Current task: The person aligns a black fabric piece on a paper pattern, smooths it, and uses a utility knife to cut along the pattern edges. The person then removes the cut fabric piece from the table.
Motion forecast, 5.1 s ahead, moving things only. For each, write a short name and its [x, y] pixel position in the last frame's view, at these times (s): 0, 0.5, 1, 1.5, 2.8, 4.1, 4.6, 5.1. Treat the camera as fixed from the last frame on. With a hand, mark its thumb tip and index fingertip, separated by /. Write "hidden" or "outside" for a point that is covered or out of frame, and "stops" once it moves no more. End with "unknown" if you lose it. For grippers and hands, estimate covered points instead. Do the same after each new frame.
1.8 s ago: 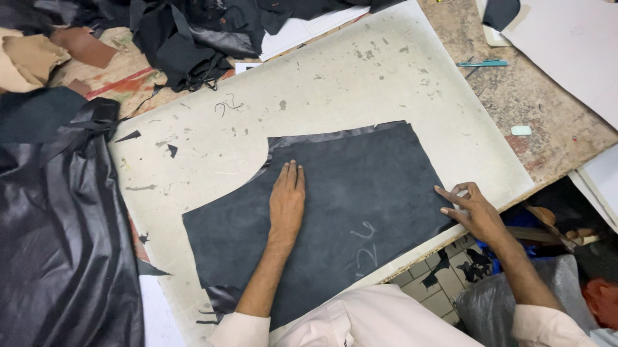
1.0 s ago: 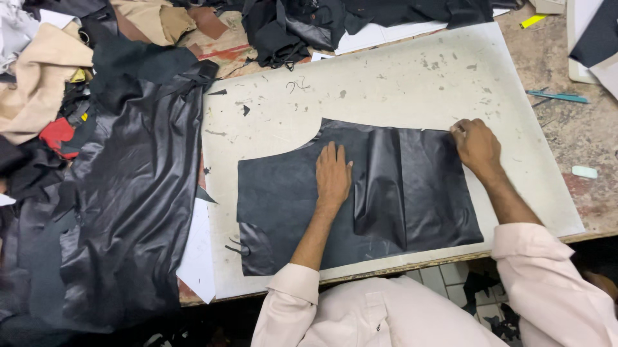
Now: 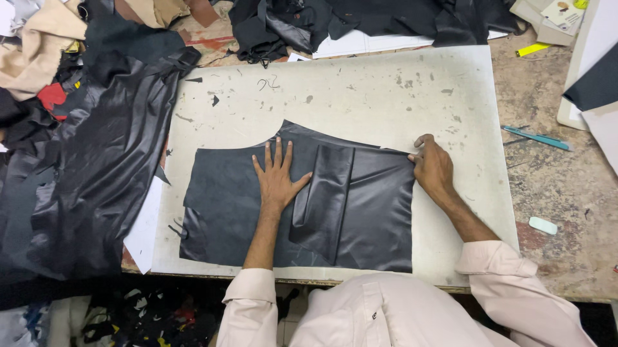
matte black leather panel with chalk number: [290, 202] [292, 206] [293, 209] [292, 205] [303, 202] [297, 204] stops
glossy black leather panel: [379, 212] [393, 219] stops
teal utility knife: [537, 138] [537, 138] [537, 138] [537, 138] [537, 138] [517, 132] [400, 116] [292, 126]
left hand: [312, 176]/[289, 142] [309, 183]/[289, 147] [304, 175]/[289, 147] [302, 173]/[289, 145] [305, 175]/[290, 145] [313, 163]/[290, 140] [317, 162]/[293, 136] [318, 164]/[292, 137]
right hand: [410, 155]/[417, 145] [337, 201]/[320, 187] [355, 216]/[356, 187] [322, 197]/[306, 186] [384, 222]/[387, 190] [536, 148]/[527, 137] [403, 126]/[398, 114] [299, 134]/[290, 126]

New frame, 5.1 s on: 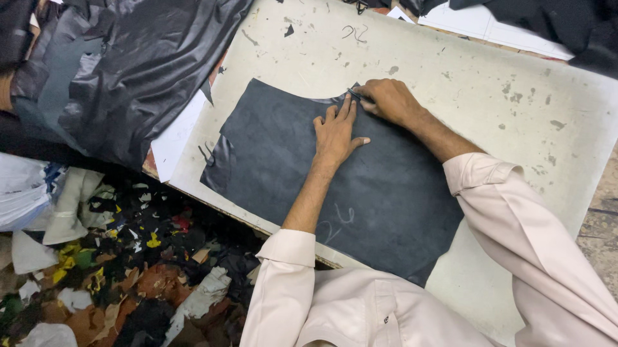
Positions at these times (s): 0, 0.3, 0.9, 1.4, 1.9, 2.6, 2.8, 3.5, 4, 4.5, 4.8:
teal utility knife: [361, 93] [361, 95] [396, 126] [430, 148] [432, 149] [460, 170] [467, 175] [494, 176] [470, 122] [507, 108] [394, 207]
wide black leather strip: hidden hidden hidden hidden hidden hidden hidden [402, 125] [402, 125] [568, 75] [559, 86]
left hand: [368, 144]/[352, 103] [368, 146]/[351, 100] [365, 148]/[348, 100] [364, 142]/[348, 96] [419, 173]/[405, 134] [417, 173]/[403, 132] [416, 173]/[402, 132] [417, 167]/[400, 119] [389, 167]/[391, 151] [396, 177]/[393, 153] [384, 171]/[394, 154]
right hand: [363, 104]/[356, 91] [362, 108]/[354, 92] [397, 139]/[385, 124] [432, 160]/[415, 143] [431, 159]/[419, 143] [458, 182]/[446, 163] [463, 185]/[451, 167] [493, 178]/[485, 169] [472, 128]/[474, 121] [489, 112]/[505, 95] [406, 207]/[386, 186]

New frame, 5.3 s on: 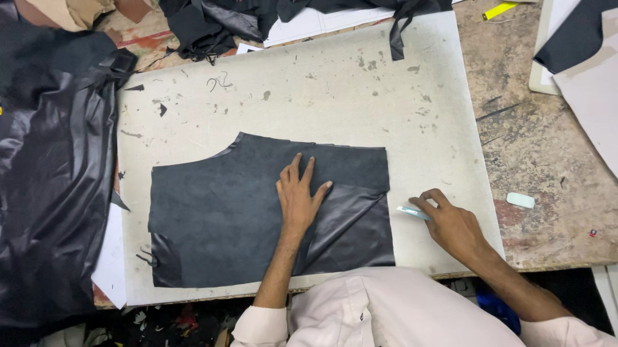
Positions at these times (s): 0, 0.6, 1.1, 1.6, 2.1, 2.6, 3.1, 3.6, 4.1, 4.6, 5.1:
teal utility knife: [415, 213] [381, 151] [409, 154] [440, 156] [287, 161] [227, 184] [269, 198] [222, 184] [200, 175] [224, 174] [276, 162]
left hand: [328, 185]/[311, 161] [389, 201]/[378, 164] [393, 207]/[378, 168] [378, 189]/[371, 156] [210, 178]/[180, 169] [217, 192]/[184, 182] [211, 200]/[192, 191] [201, 201]/[181, 190] [199, 207]/[182, 190] [195, 201]/[178, 190] [199, 207]/[180, 195]
right hand: [430, 220]/[413, 199] [383, 156]/[377, 145] [398, 161]/[381, 150] [440, 163]/[441, 155] [288, 166]/[287, 158] [230, 188]/[227, 181] [275, 201]/[270, 194] [228, 189]/[221, 180] [189, 182]/[176, 174] [212, 185]/[201, 174] [264, 176]/[253, 170]

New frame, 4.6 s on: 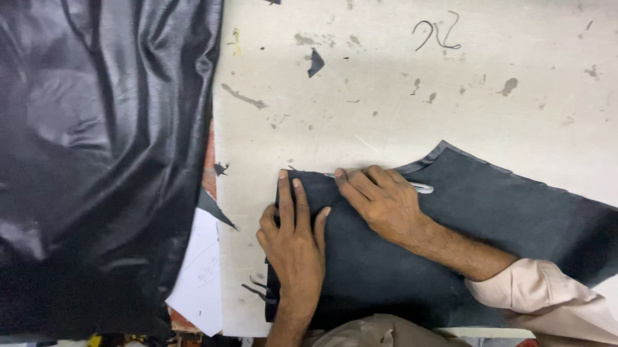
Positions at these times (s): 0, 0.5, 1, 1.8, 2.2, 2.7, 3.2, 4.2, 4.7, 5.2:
teal utility knife: [381, 182] [465, 182] [517, 100] [484, 227] [514, 259] [515, 241] [474, 255] [290, 222] [320, 235] [329, 259]
left hand: [326, 208]/[297, 185] [326, 215]/[296, 191] [329, 216]/[300, 192] [326, 197]/[298, 172] [322, 171]/[291, 150] [250, 159]/[245, 133] [276, 225]/[277, 200] [280, 231]/[290, 202] [278, 234]/[290, 208] [280, 235]/[293, 209]
right hand: [353, 190]/[340, 170] [429, 190]/[416, 178] [480, 128]/[463, 136] [452, 224]/[454, 204] [503, 257]/[521, 241] [500, 243]/[526, 226] [472, 261]/[477, 244] [301, 234]/[288, 222] [326, 246]/[318, 232] [326, 268]/[324, 251]

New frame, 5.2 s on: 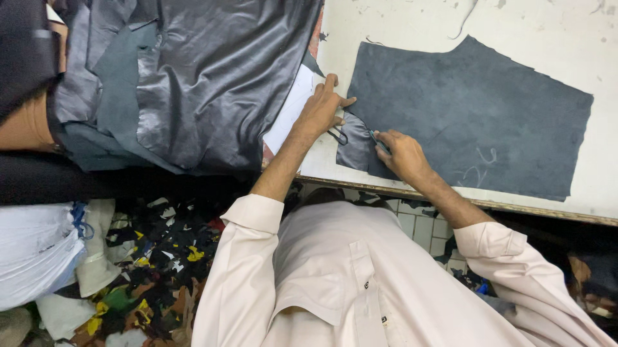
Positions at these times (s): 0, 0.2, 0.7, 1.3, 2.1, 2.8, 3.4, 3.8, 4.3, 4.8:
matte black leather panel with chalk number: [465, 118] [465, 118] [465, 118] [465, 118] [451, 127] [442, 130] [435, 129] [458, 125] [457, 124] [502, 127]
glossy black leather panel: [353, 143] [353, 143] hidden hidden hidden [558, 197] [558, 197] [579, 199] stops
teal utility knife: [380, 141] [379, 156] [371, 202] [386, 179] [538, 163] [562, 143] [560, 139] [598, 140] [572, 167] [493, 174]
left hand: [340, 126]/[354, 100] [341, 128]/[355, 102] [342, 131]/[355, 105] [332, 105]/[350, 98] [336, 76]/[327, 69] [327, 75]/[320, 73] [327, 71]/[319, 69] [342, 73]/[322, 45] [435, 155]/[445, 138] [417, 155]/[439, 131]
right hand: [376, 148]/[375, 135] [375, 160]/[377, 145] [367, 204]/[372, 187] [384, 189]/[384, 176] [520, 168]/[526, 153] [539, 149]/[552, 127] [536, 144]/[550, 124] [577, 142]/[585, 130] [572, 178]/[569, 167] [498, 179]/[485, 166]

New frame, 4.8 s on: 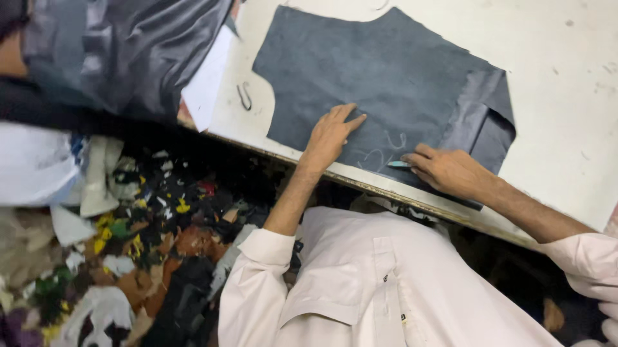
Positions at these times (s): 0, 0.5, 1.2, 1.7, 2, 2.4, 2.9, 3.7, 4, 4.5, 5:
matte black leather panel with chalk number: [379, 104] [451, 167] [451, 167] [451, 167] [451, 167] [451, 167] [451, 167] [451, 167] [418, 122] [406, 82] [410, 59]
teal utility knife: [404, 165] [494, 154] [374, 154] [380, 154] [414, 165] [461, 174] [523, 189] [594, 156] stops
left hand: [340, 135]/[363, 113] [357, 118]/[359, 103] [349, 118]/[357, 89] [352, 115]/[361, 88] [358, 117]/[361, 89] [352, 115]/[358, 91] [347, 116]/[356, 87] [284, 112]/[269, 93] [279, 121]/[267, 125] [311, 51]/[289, 43] [337, 26]/[332, 1]
right hand: [414, 173]/[407, 157] [496, 163]/[502, 145] [380, 157]/[361, 148] [388, 156]/[369, 148] [422, 168]/[402, 158] [466, 179]/[443, 167] [556, 185]/[514, 180] [514, 180]/[500, 163] [469, 186]/[463, 169] [478, 177]/[486, 167] [510, 148]/[511, 149]

